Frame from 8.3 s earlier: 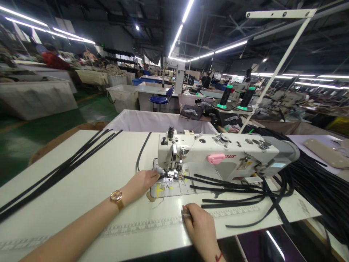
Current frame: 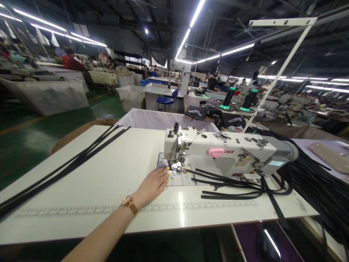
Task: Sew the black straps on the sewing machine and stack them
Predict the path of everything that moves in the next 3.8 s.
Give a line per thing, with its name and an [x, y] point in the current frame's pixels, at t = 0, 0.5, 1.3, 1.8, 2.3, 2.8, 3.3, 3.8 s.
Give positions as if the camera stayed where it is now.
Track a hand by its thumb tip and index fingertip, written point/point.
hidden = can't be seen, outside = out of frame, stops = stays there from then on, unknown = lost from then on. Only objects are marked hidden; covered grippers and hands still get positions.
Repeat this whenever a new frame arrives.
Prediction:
long black strap: hidden hidden [171, 198] [170, 195] [170, 196] [171, 196] [171, 187] [172, 188]
left hand: [167, 181]/[172, 174] [166, 181]/[172, 174] [164, 178]/[168, 173] [166, 181]/[170, 173] [165, 181]/[171, 174] [166, 180]/[171, 173] [166, 156]/[170, 155] [159, 160]/[159, 162]

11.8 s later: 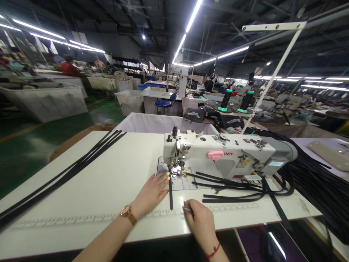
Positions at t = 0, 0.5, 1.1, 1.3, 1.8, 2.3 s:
long black strap: [171, 192] hidden hidden hidden hidden [154, 145]
left hand: [168, 189]/[171, 178] [168, 189]/[171, 178] [168, 189]/[171, 178] [166, 178]/[171, 173] unknown

